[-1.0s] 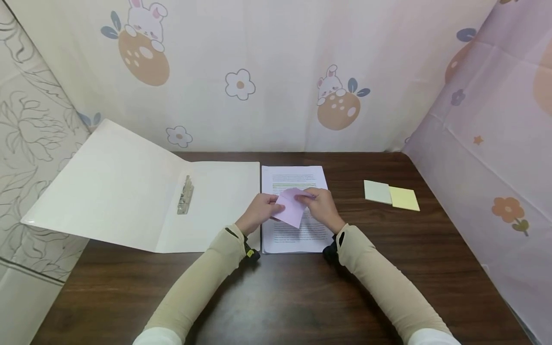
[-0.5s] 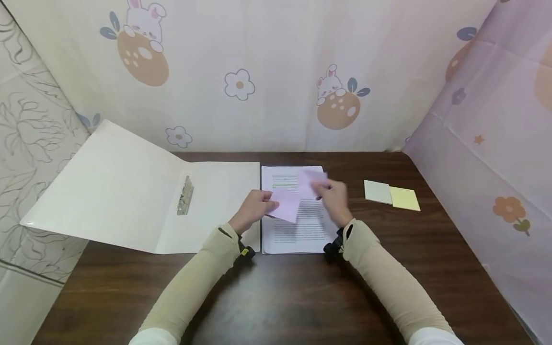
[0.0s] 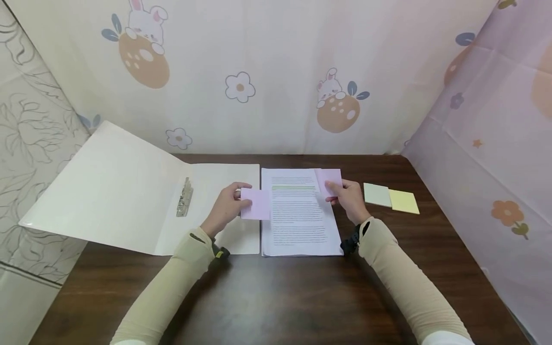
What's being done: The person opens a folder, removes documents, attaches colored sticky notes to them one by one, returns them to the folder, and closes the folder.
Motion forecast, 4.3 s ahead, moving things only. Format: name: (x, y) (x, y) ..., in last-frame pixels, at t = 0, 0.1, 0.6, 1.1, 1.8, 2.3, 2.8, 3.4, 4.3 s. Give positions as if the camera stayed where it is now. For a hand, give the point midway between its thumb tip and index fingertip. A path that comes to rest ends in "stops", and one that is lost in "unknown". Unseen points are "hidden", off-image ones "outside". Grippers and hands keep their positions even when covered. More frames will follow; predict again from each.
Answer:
purple sticky note pad: (254, 204) (251, 209) (239, 223) (227, 247) (220, 276) (207, 283) (200, 278) (186, 276) (186, 276)
single purple sticky note: (329, 182) (328, 183) (327, 184) (327, 185) (325, 188) (322, 188) (321, 191) (318, 191) (315, 193)
left hand: (258, 195) (258, 198) (246, 211) (238, 232) (229, 262) (213, 269) (202, 267) (206, 250) (238, 218)
right hand: (336, 183) (335, 183) (336, 187) (335, 186) (336, 190) (333, 191) (333, 193) (330, 194) (328, 196)

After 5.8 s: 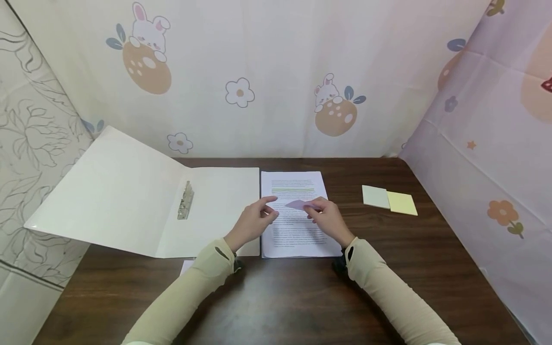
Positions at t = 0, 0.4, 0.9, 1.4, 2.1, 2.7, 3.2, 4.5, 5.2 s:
single purple sticky note: (298, 204) (292, 204) (287, 205) (281, 205) stops
right hand: (312, 208) (306, 208) (301, 209) (296, 209) (293, 209) (293, 210) (292, 212) (294, 203) (292, 203)

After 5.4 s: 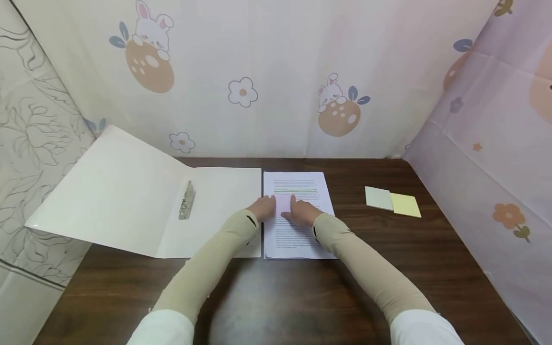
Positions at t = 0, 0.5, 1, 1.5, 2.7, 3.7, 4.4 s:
left hand: (281, 203) (284, 203) (283, 202) (280, 204) (271, 199) (273, 206) (273, 206)
right hand: (295, 204) (293, 206) (292, 206) (295, 206) (314, 200) (353, 189) (376, 191)

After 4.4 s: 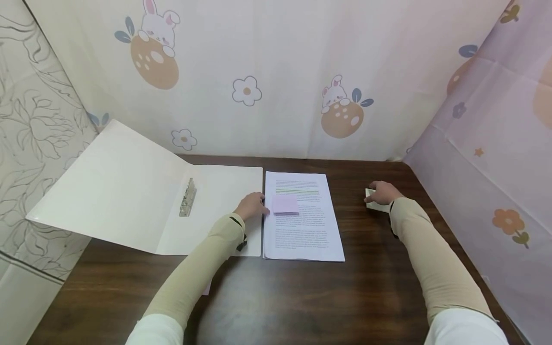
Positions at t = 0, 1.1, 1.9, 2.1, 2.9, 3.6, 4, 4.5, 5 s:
green sticky note pad: (377, 200) (376, 205) (368, 205) (366, 204) (351, 202) (335, 200) (325, 202) (315, 202) (306, 204)
left hand: (274, 205) (274, 206) (275, 205) (275, 204) (277, 199) (280, 195) (284, 196) (294, 198) (306, 201)
right hand: (377, 193) (383, 202) (382, 194) (378, 193) (363, 189) (347, 187) (336, 188) (325, 188) (316, 189)

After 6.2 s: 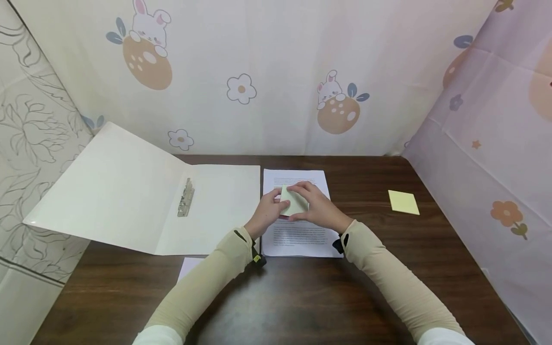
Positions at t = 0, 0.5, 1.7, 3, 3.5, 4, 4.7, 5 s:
green sticky note pad: (293, 202) (292, 206) (292, 213) (253, 217) (244, 238) (241, 262) (234, 277) (230, 276)
single green sticky note: hidden (294, 197) (300, 192) (323, 177) (326, 176) (325, 179) (321, 179) (321, 179)
left hand: (297, 196) (298, 191) (297, 202) (258, 206) (251, 227) (249, 254) (240, 267) (236, 267)
right hand: (295, 204) (298, 201) (307, 191) (329, 179) (333, 178) (334, 182) stops

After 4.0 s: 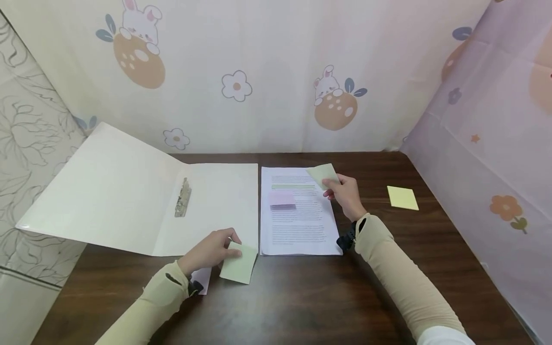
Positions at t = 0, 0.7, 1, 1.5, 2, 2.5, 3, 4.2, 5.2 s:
green sticky note pad: (239, 263) (232, 278) (228, 276) (215, 277) stops
single green sticky note: (323, 176) (319, 177) (319, 177) (319, 179) (320, 180) (317, 178) (315, 180) (309, 183) (299, 189)
left hand: (247, 254) (238, 267) (234, 267) (221, 269) (224, 252) (232, 228) (235, 214) (259, 203) (292, 194)
right hand: (332, 180) (331, 181) (331, 181) (331, 183) (332, 183) (329, 182) (329, 182) (324, 184) (316, 190)

